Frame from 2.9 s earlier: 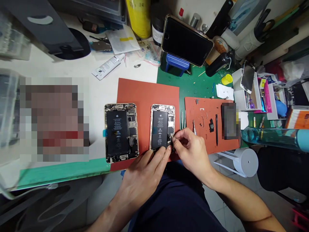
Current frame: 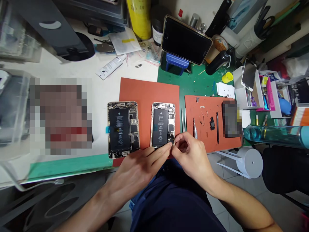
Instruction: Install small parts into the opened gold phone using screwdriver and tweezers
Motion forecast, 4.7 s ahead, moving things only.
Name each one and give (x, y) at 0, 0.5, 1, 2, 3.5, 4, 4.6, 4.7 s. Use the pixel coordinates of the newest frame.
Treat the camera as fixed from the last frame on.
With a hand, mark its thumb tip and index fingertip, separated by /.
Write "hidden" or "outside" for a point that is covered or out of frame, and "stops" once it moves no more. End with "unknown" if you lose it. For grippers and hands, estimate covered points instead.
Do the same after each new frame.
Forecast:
silver screwdriver with red cap: (195, 130) (198, 132) (208, 141) (233, 135) (193, 157) (193, 157) (202, 159) (202, 158)
left hand: (153, 158)/(174, 149) (147, 156)/(174, 149) (148, 156)/(176, 149) (165, 165)/(178, 147) (165, 160)/(173, 151) (167, 160)/(174, 150) (161, 159)/(173, 149) (157, 158)/(172, 150)
right hand: (176, 147)/(174, 146) (194, 139)/(193, 142) (205, 149)/(199, 144) (232, 135)/(242, 130) (194, 155)/(200, 147) (194, 155)/(200, 147) (201, 158)/(211, 149) (199, 161)/(211, 149)

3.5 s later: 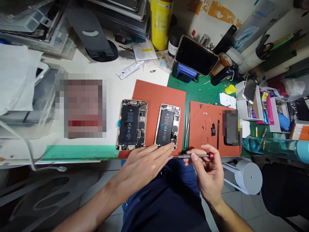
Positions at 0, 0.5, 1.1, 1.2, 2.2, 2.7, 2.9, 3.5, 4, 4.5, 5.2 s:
silver screwdriver with red cap: (194, 156) (194, 156) (203, 157) (203, 157) (187, 156) (181, 152) (179, 152) (179, 151) (178, 149) (177, 149) (211, 159)
left hand: (167, 158)/(174, 152) (168, 159)/(175, 151) (162, 157)/(174, 150) (159, 156)/(174, 150) (156, 158)/(172, 151) (160, 158)/(173, 151) (160, 159)/(172, 152) (159, 158)/(172, 152) (160, 159)/(173, 151) (161, 159)/(174, 150) (154, 165)/(161, 155)
right hand: (195, 155)/(201, 149) (194, 155)/(201, 149) (201, 159)/(211, 150) (199, 162)/(211, 151) (186, 162)/(181, 153) (181, 153)/(179, 152) (181, 153)/(177, 153) (182, 153)/(177, 152) (182, 150)/(177, 153) (180, 150)/(178, 157) (209, 156)/(220, 158)

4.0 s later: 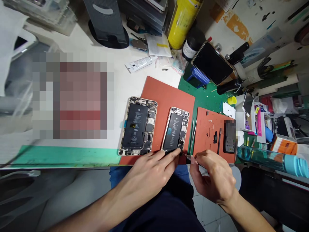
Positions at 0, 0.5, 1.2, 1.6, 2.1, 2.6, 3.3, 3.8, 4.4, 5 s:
opened gold phone: (176, 130) (176, 130) (176, 130) (176, 130) (176, 130) (176, 130) (176, 130) (175, 133) (194, 151) (194, 153)
silver screwdriver with red cap: (191, 158) (190, 157) (221, 169) (223, 178) (238, 169) (230, 145) (226, 151) stops
left hand: (164, 165)/(178, 157) (165, 164)/(179, 156) (161, 172)/(171, 162) (155, 159)/(160, 145) (90, 188)/(88, 191) (139, 194)/(149, 183) (160, 162)/(167, 151) (156, 166)/(159, 152) (171, 194)/(165, 168) (170, 200)/(164, 172)
right hand: (194, 159)/(192, 162) (193, 158)/(192, 166) (216, 164)/(231, 169) (214, 172)/(227, 178) (233, 167)/(238, 172) (230, 151)/(226, 147) (190, 158)/(184, 150) (184, 152)/(176, 150) (190, 188)/(186, 177) (189, 192)/(185, 180)

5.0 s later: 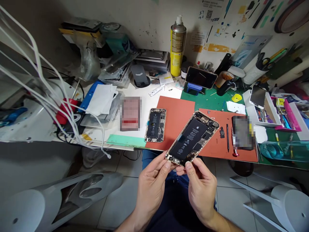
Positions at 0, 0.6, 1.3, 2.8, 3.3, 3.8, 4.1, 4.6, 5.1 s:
opened gold phone: (192, 139) (192, 138) (193, 139) (182, 207) (189, 225) (190, 220) stops
left hand: (169, 161)/(169, 150) (171, 160)/(170, 150) (170, 161)/(168, 148) (183, 175)/(183, 166) (195, 194)/(195, 191) (196, 187)/(196, 191) (196, 186)/(195, 192) (194, 190)/(194, 192) (192, 192)/(193, 192)
right hand: (187, 163)/(184, 157) (187, 163)/(185, 157) (187, 163)/(185, 159) (190, 189)/(188, 196) (199, 188)/(192, 188) (200, 190)/(191, 187) (200, 188)/(190, 185) (198, 190)/(192, 186) (199, 192)/(191, 185)

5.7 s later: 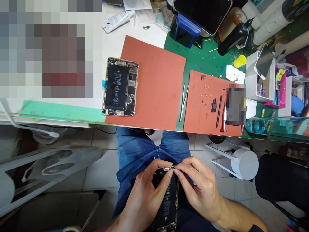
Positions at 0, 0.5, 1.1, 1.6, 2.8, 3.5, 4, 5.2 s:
right hand: (180, 171)/(173, 169) (181, 170)/(173, 171) (180, 170)/(172, 173) (178, 168)/(174, 172) (176, 168)/(174, 171) (175, 166)/(174, 170) (175, 165)/(173, 170) (175, 163)/(173, 164)

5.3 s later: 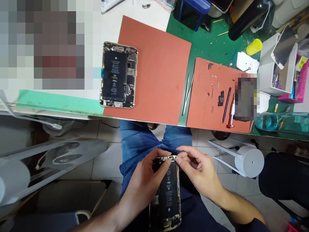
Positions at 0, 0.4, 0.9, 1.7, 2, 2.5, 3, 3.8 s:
opened gold phone: (166, 192) (167, 184) (161, 186) (158, 185) (158, 172) (164, 130) stops
metal tweezers: (187, 94) (187, 94) (189, 96) (230, 131) (226, 137) (215, 84) (211, 83) (210, 90)
left hand: (175, 159)/(173, 159) (176, 159)/(172, 154) (172, 163)/(168, 161) (168, 157)/(165, 154) (174, 139)/(166, 131) (182, 96)/(174, 94) (181, 95)/(174, 95) (179, 96)/(173, 96)
right hand: (178, 158)/(175, 154) (191, 148)/(187, 152) (186, 109)/(184, 113) (221, 129)/(217, 129) (207, 139)/(210, 132) (195, 88)/(199, 88) (189, 90)/(191, 91) (188, 95)/(184, 93)

